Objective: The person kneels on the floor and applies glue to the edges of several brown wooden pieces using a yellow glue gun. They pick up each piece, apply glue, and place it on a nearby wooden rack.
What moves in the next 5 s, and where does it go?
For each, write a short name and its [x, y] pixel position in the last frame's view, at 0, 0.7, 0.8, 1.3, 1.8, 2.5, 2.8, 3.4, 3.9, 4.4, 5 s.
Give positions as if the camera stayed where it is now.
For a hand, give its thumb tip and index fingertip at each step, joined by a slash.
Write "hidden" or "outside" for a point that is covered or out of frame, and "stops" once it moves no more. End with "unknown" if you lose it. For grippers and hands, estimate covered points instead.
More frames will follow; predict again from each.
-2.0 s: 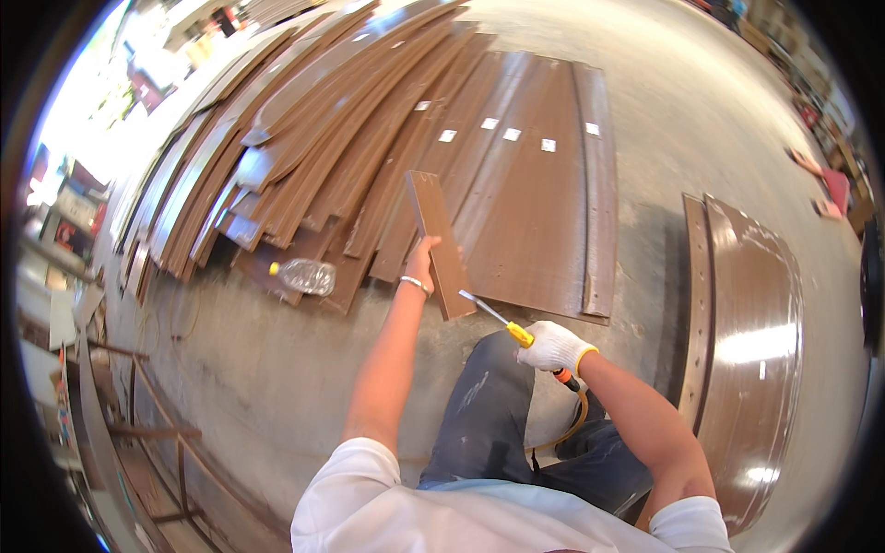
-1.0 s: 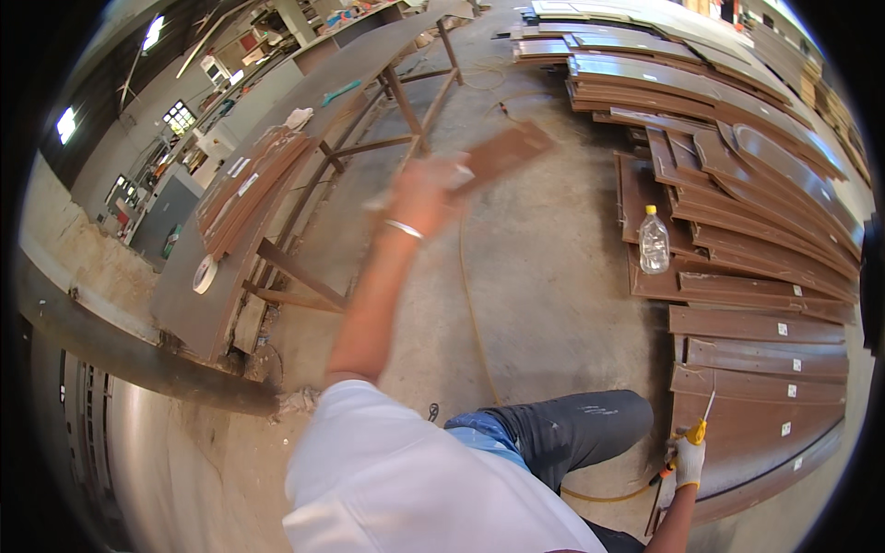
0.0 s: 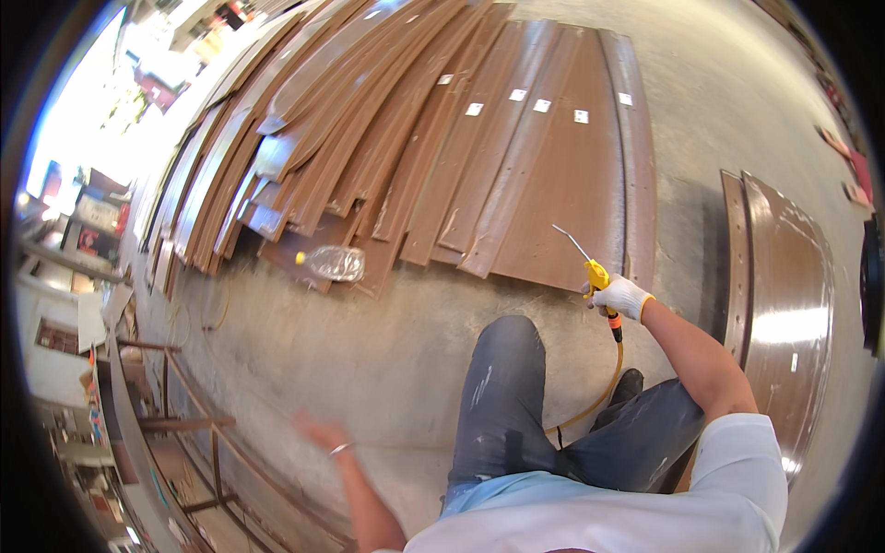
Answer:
yellow nozzle gun with hose: [597, 275] [684, 317] [685, 319] [644, 311] [658, 307] [640, 337] [594, 324] [637, 272] [638, 272] [629, 278] [627, 280]
long brown wooden slat: [635, 145] [642, 153] [643, 154] [593, 156] [585, 155] [588, 146] [601, 143] [610, 166] [598, 183] [609, 201] [618, 201]
left hand: [321, 415]/[299, 405] [644, 285]/[629, 245] [634, 284]/[620, 245] [533, 306]/[512, 268] [537, 297]/[521, 297] [549, 284]/[537, 278] [554, 259]/[538, 257] [544, 309]/[534, 307] [511, 363]/[497, 352] [545, 369]/[531, 321] [554, 340]/[542, 324]
right hand: [589, 300]/[586, 294] [667, 326]/[667, 331] [667, 329]/[668, 332] [634, 327]/[636, 333] [643, 323]/[646, 328] [633, 355]/[636, 363] [591, 336]/[599, 349] [624, 281]/[622, 299] [628, 280]/[625, 293] [618, 288]/[618, 306] [616, 291]/[617, 308]

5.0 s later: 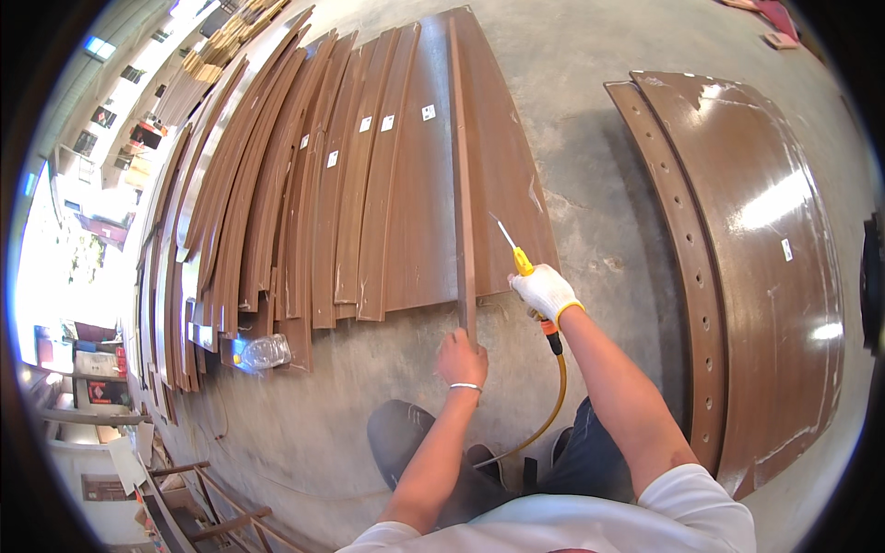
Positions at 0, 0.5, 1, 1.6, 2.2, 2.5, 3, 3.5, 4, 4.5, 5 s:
yellow nozzle gun with hose: [523, 261] [548, 242] [526, 253] [504, 285] [487, 332] [506, 297] [501, 278] [462, 280] [486, 201] [420, 256] [414, 277]
long brown wooden slat: [463, 187] [474, 192] [469, 186] [453, 195] [453, 196] [452, 197] [432, 203] [431, 210] [416, 228] [203, 438] outside
left hand: [482, 350]/[463, 339] [500, 352]/[465, 317] [490, 354]/[460, 317] [483, 334]/[445, 307] [423, 263]/[426, 257] [461, 300]/[445, 286] [444, 348]/[437, 331] [430, 311]/[430, 330] [442, 357]/[458, 373] [288, 490]/[314, 482] outside
right hand: [513, 279]/[525, 296] [538, 254]/[548, 274] [518, 269]/[530, 280] [507, 309]/[517, 310] [505, 356]/[512, 360] [514, 321]/[524, 327] [503, 302]/[510, 306] [459, 301]/[468, 304] [469, 225]/[469, 217] [414, 269]/[420, 279] [412, 292]/[420, 297]

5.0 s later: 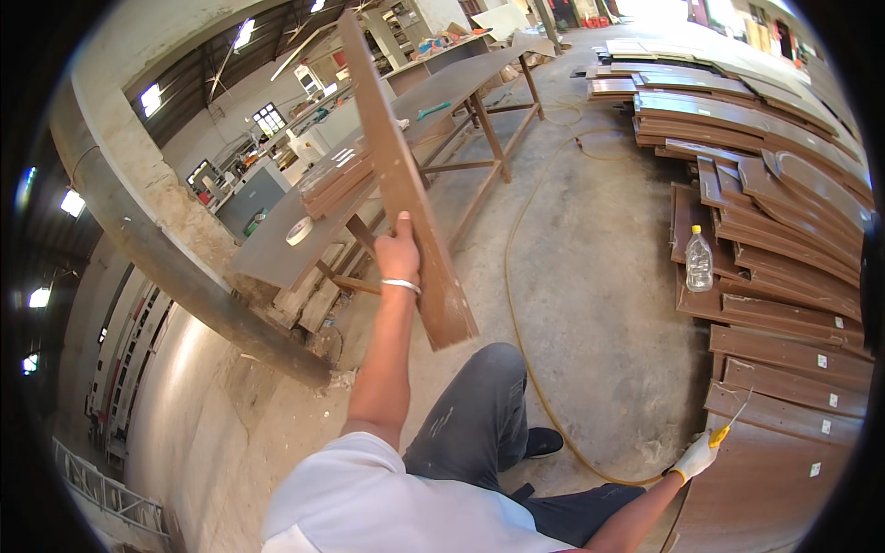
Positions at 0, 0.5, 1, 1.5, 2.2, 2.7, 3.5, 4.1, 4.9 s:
yellow nozzle gun with hose: [719, 435] [716, 432] [715, 447] [714, 466] [692, 511] [697, 504] [710, 491] [712, 510] [710, 511]
long brown wooden slat: [391, 159] [365, 160] [398, 135] [408, 129] [432, 123] hidden hidden hidden hidden
long brown wooden slat: [788, 418] [788, 418] [788, 418] [788, 418] [788, 418] [799, 423] [793, 431] [787, 444] [803, 429]
left hand: [403, 210]/[412, 228] [381, 158]/[385, 158] [441, 118]/[446, 124] [462, 104]/[482, 121] [614, 218]/[612, 219] [694, 427]/[712, 391] [693, 423]/[691, 412] [690, 432]/[690, 430] [735, 397]/[731, 407]
right hand: [710, 430]/[703, 435] [705, 428]/[705, 428] [709, 442]/[705, 444] [706, 458]/[705, 458] [685, 503]/[689, 500] [689, 494]/[683, 495] [703, 481]/[698, 481] [711, 496]/[695, 498] [706, 502]/[696, 501]

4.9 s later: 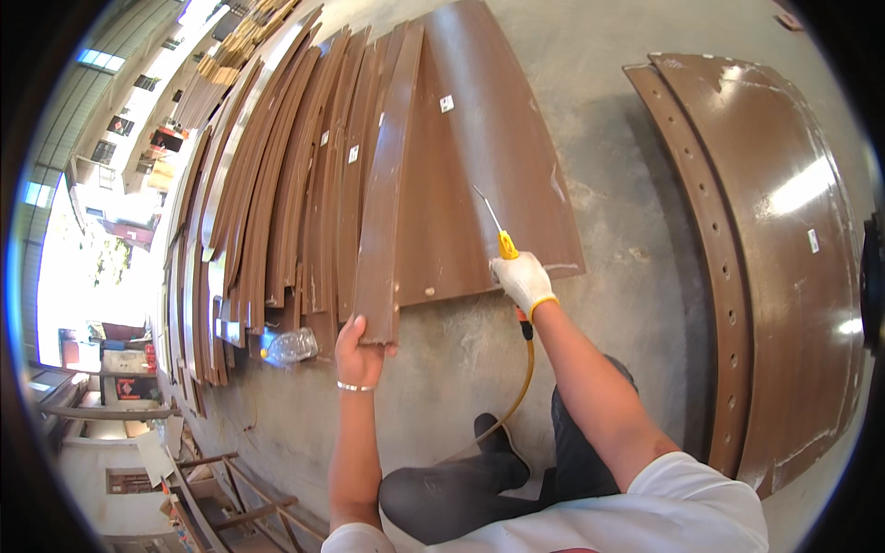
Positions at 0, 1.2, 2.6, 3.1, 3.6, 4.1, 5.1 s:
yellow nozzle gun with hose: [507, 246] [508, 308] [494, 298] [496, 302] [495, 274] [505, 225] [452, 127]
long brown wooden slat: [387, 173] [458, 156] [448, 152] [448, 153] [452, 176] [450, 226] [448, 282]
left hand: [359, 314]/[376, 307] [485, 265]/[468, 254] [437, 240]/[442, 229] [460, 258]/[445, 242] [475, 325]/[445, 298] [464, 418]/[433, 397] [449, 476]/[417, 455]
right hand: [497, 262]/[503, 271] [511, 325]/[518, 330] [502, 320]/[513, 326] [499, 323]/[513, 327] [493, 293]/[506, 305] [499, 244]/[509, 256] [460, 142]/[468, 147]

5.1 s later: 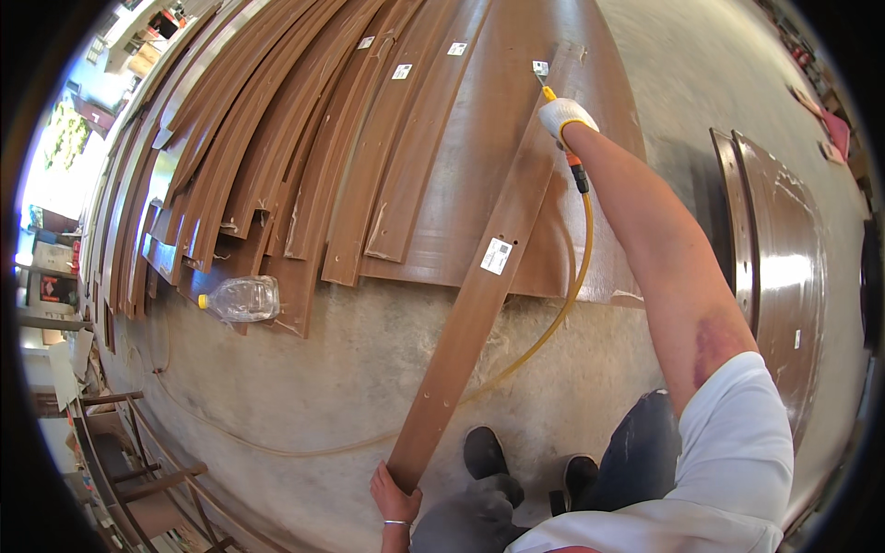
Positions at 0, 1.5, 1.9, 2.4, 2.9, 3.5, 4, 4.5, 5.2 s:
yellow nozzle gun with hose: [549, 95] [600, 94] [609, 91] [606, 97] [588, 162] [561, 322] [561, 333] [620, 252] [559, 177]
long brown wooden slat: [491, 270] [500, 268] [500, 270] [497, 311] [497, 306] [499, 227] [502, 215] [488, 221] [447, 299]
left hand: [417, 490]/[381, 461] [434, 467]/[395, 440] [434, 470]/[396, 443] [422, 503]/[384, 484] [421, 501]/[387, 478] [445, 401]/[414, 360] [469, 337]/[448, 292] [438, 371]/[457, 355] [397, 516]/[411, 495]
right hand: [551, 115]/[554, 124] [595, 108]/[598, 119] [603, 108]/[605, 116] [603, 115]/[606, 117] [588, 179]/[599, 193] [563, 331]/[578, 326] [560, 347]/[571, 338] [609, 261]/[619, 269] [557, 197]/[564, 200]

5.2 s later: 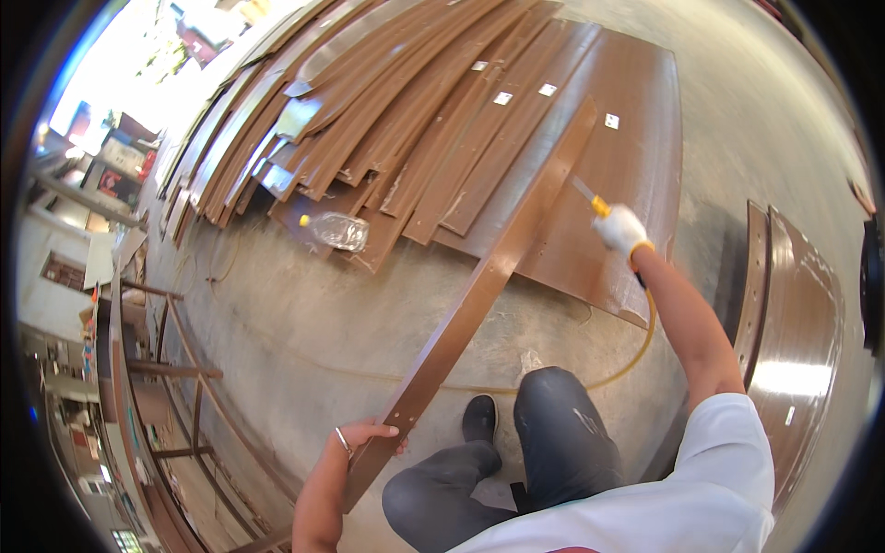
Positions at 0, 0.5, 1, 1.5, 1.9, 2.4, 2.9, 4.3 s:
yellow nozzle gun with hose: [602, 207] [591, 229] [633, 249] [597, 224] [552, 238] [545, 248] [545, 255] [589, 272]
long brown wooden slat: [495, 274] [480, 272] [453, 319] [255, 308] [181, 518] outside [192, 525] [141, 495]
left hand: [394, 433]/[411, 426] [373, 423]/[372, 405] [390, 427]/[370, 397] [365, 469]/[318, 463] [284, 537]/[259, 544] [255, 552]/outside [200, 514]/[203, 506] [126, 443]/[143, 444]
right hand: [595, 221]/[602, 227] [589, 237]/[596, 234] [624, 258]/[624, 262] [588, 229]/[594, 238] [550, 249]/[552, 251] [542, 256]/[548, 261] [543, 263]/[549, 268] [587, 280]/[592, 285]

